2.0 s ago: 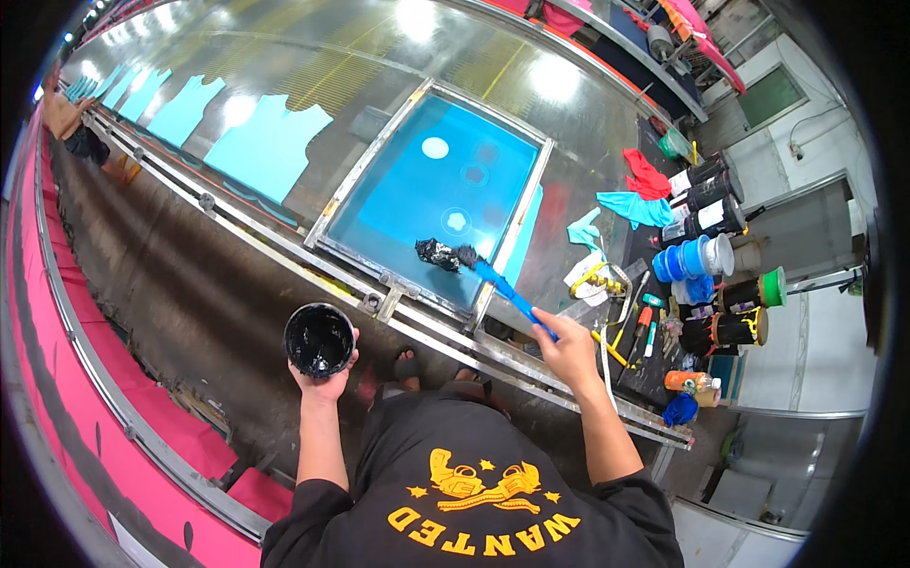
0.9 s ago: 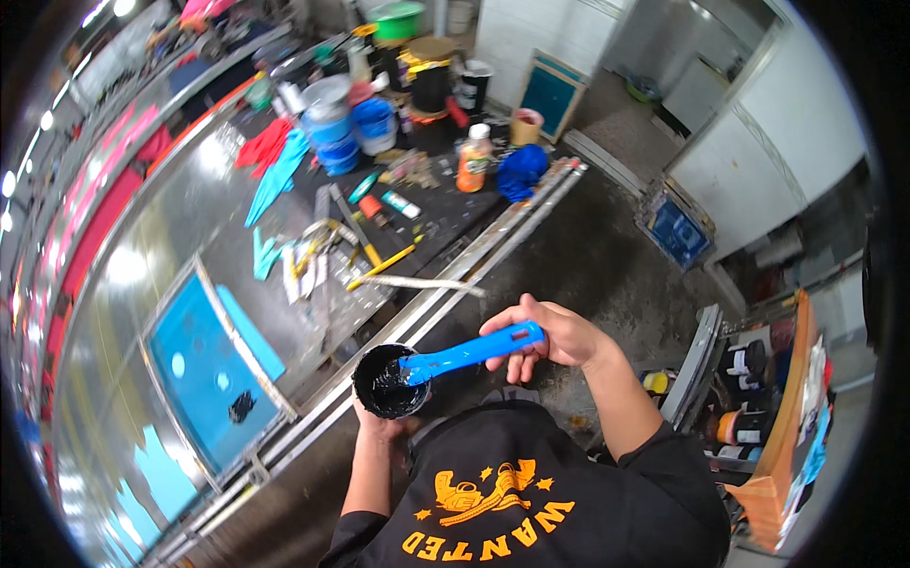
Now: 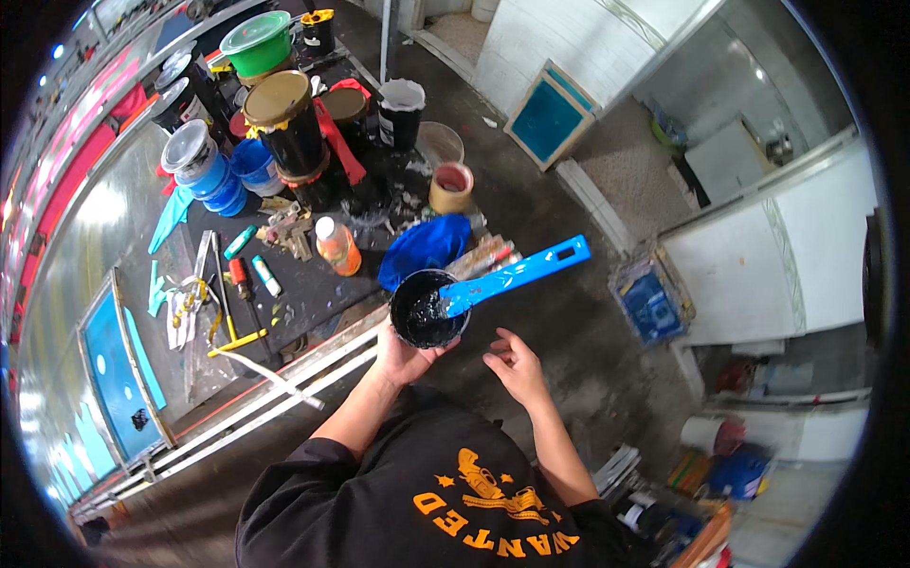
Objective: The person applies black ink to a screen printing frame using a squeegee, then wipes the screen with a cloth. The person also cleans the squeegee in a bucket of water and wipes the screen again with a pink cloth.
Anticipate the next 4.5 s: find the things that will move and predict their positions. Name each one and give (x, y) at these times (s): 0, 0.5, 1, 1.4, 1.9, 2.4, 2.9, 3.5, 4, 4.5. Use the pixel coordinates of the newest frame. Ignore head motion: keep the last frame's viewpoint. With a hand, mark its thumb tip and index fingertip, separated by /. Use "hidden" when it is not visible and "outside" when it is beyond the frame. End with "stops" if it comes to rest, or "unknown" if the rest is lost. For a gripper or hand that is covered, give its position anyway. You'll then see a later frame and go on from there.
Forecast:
small black ink cup: (429, 308) (414, 268) (392, 380) (305, 448) (265, 414) (410, 263) (426, 181) stops
blue plastic spatula: (512, 277) (483, 224) (374, 302) (265, 382) (231, 320) (474, 189) (472, 137) (459, 127) stops
roll of tan packing tape: (451, 187) (451, 187) (448, 189) (411, 297) (303, 302) stops
left hand: (401, 304)/(437, 296) (380, 271)/(409, 254) (370, 403)/(369, 364) (305, 463)/(293, 428) (265, 426)/(258, 390) (365, 283)/(389, 252) (392, 239)/(405, 229) (424, 238)/(429, 223) (485, 218)/(497, 212) (477, 232)/(484, 250)
right hand: (485, 359)/(499, 332) (462, 233)/(461, 196) (461, 207)/(463, 194) (445, 302)/(440, 287) (350, 311)/(310, 278) (551, 168)/(502, 137) (480, 130)/(472, 138) (481, 138)/(472, 151) (596, 269)/(602, 278) (614, 77)/(588, 88)

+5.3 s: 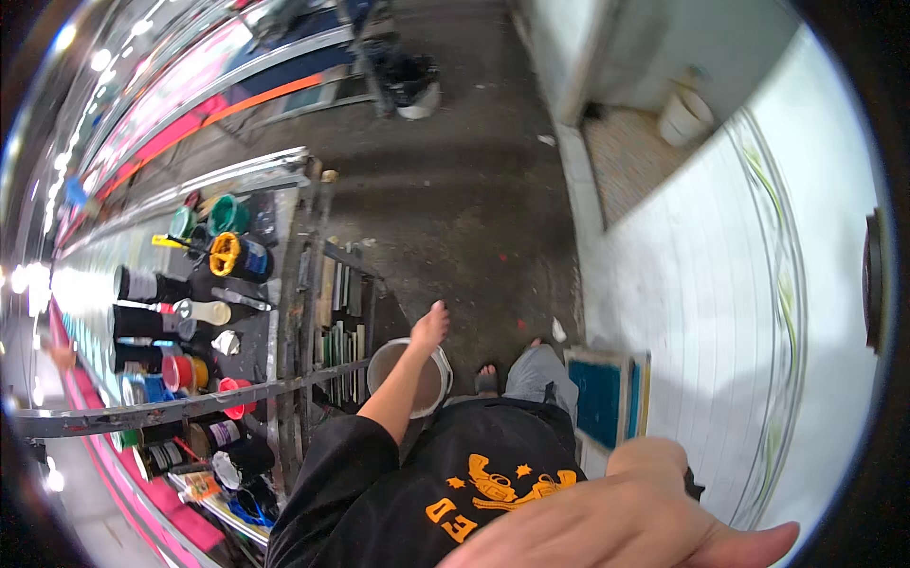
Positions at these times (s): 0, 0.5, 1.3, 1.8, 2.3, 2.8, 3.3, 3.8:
left hand: (436, 303)/(448, 313) (421, 312)/(424, 332) (411, 56)/(407, 64) (449, 25)/(453, 30) outside outside outside outside

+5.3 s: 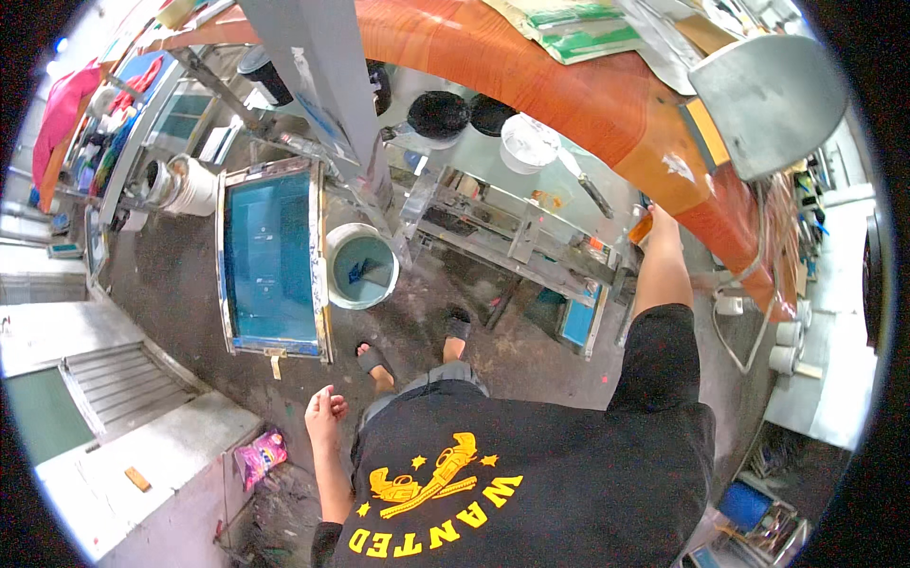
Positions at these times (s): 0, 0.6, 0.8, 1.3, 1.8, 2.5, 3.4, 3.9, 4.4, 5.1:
metal-handled squeegee with yellow blade: (641, 224) (649, 157) (599, 221) (210, 396) (148, 368) (80, 323) (62, 275) (56, 252) (64, 284) (61, 262)
left hand: (322, 390)/(331, 388) (321, 403)/(329, 400) (323, 432)/(330, 431) (221, 437)/(231, 430) (140, 381)/(144, 375) (78, 334)/(80, 332) (60, 274)/(67, 272) (52, 250)/(59, 248) (60, 281)/(67, 285) (59, 258)/(64, 260)
right hand: (660, 172)/(654, 179) (666, 157)/(658, 165) (600, 245)/(594, 249) (223, 416)/(225, 406) (149, 371)/(158, 371) (77, 322)/(83, 320) (59, 281)/(62, 274) (20, 238)/(22, 237) unknown

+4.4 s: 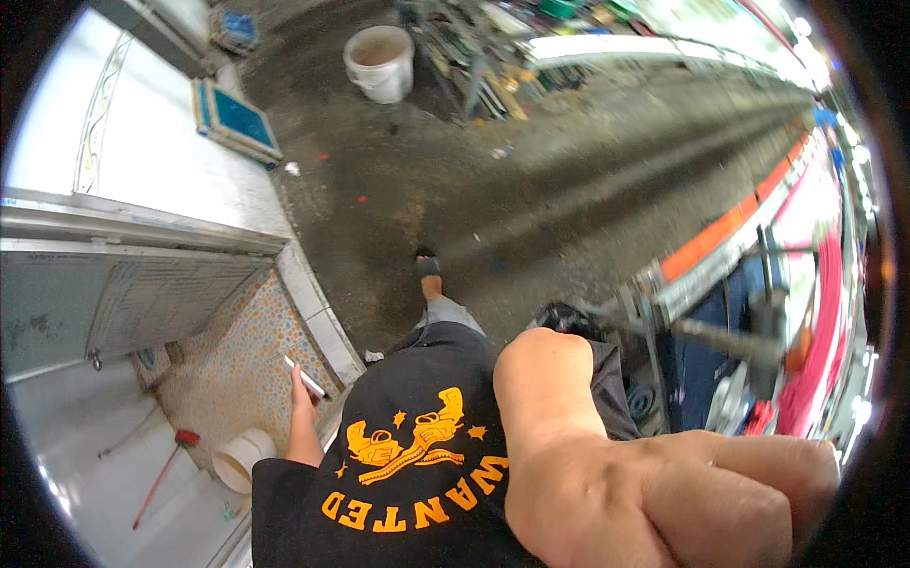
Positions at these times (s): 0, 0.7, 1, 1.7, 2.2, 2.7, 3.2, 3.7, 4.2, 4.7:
metal-handled squeegee with yellow blade: (306, 379) (257, 241) (217, 131) (238, 15) outside outside outside outside outside outside
left hand: (294, 367)/(308, 373) (254, 225)/(268, 241) (215, 120)/(218, 134) (224, 71)/(224, 80) outside outside outside outside outside outside

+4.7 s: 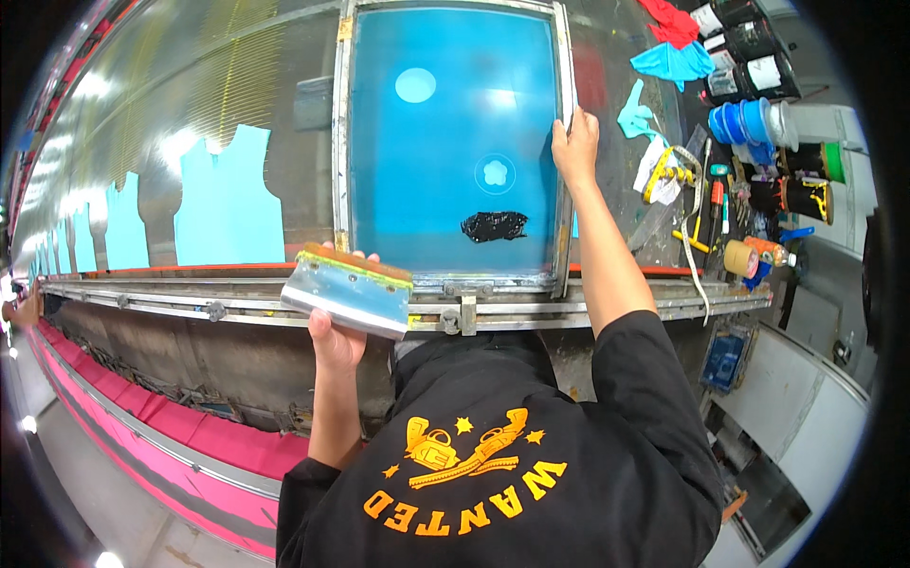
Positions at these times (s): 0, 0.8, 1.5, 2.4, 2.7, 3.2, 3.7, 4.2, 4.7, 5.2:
metal-handled squeegee with yellow blade: (348, 291) (486, 241) (493, 253) (493, 231) (489, 250) (493, 142) (491, 176) (487, 177) (501, 231) (504, 158)
left hand: (318, 315)/(334, 244) (496, 257)/(448, 216) (466, 280)/(481, 248) (461, 248)/(480, 224) (463, 258)/(479, 234) (482, 149)/(477, 143) (480, 189)/(475, 177) (469, 181)/(474, 171) (474, 245)/(487, 221) (477, 171)/(486, 153)
right hand: (557, 122)/(570, 104) (525, 269)/(526, 243) (517, 275)/(509, 260) (519, 245)/(509, 232) (517, 251)/(509, 237) (518, 149)/(516, 143) (518, 185)/(515, 174) (515, 181)/(514, 174) (554, 237)/(571, 218) (544, 241)/(559, 223)

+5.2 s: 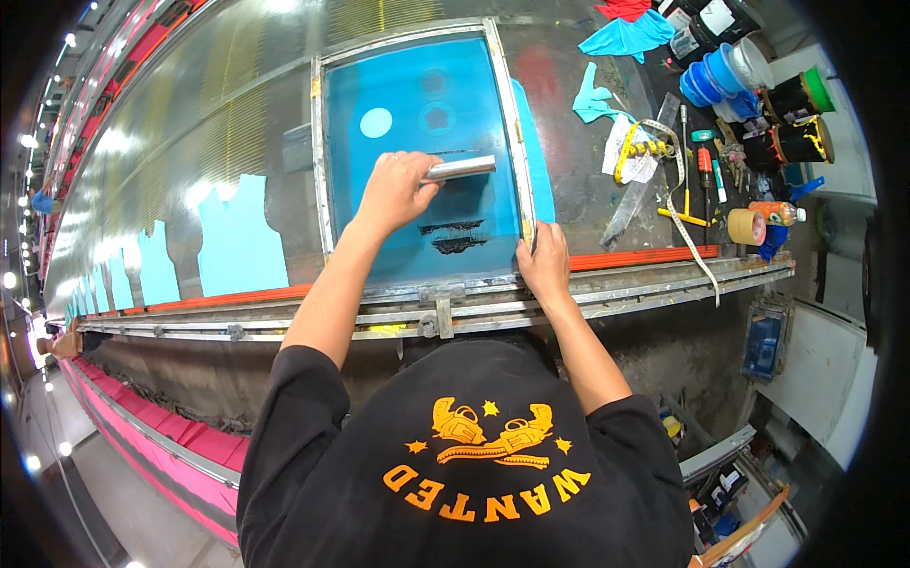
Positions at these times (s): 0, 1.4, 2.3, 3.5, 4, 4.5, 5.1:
metal-handled squeegee with yellow blade: (458, 169) (302, 230) (323, 215) (449, 182) (446, 147) (455, 237) (327, 246)
blue screen printing frame with circle designs: (421, 156) (513, 119) (433, 154) (413, 166) (413, 166) (413, 166) (425, 157)
left hand: (435, 185)/(440, 168) (281, 245)/(296, 221) (288, 223)/(308, 203) (428, 194)/(431, 175) (440, 157)/(434, 151) (439, 246)/(435, 235) (299, 254)/(316, 240)
right hand: (523, 242)/(536, 222) (594, 250)/(604, 234) (547, 166)/(565, 146) (495, 182)/(514, 156) (462, 151)/(471, 144) (482, 236)/(495, 213) (523, 246)/(539, 246)

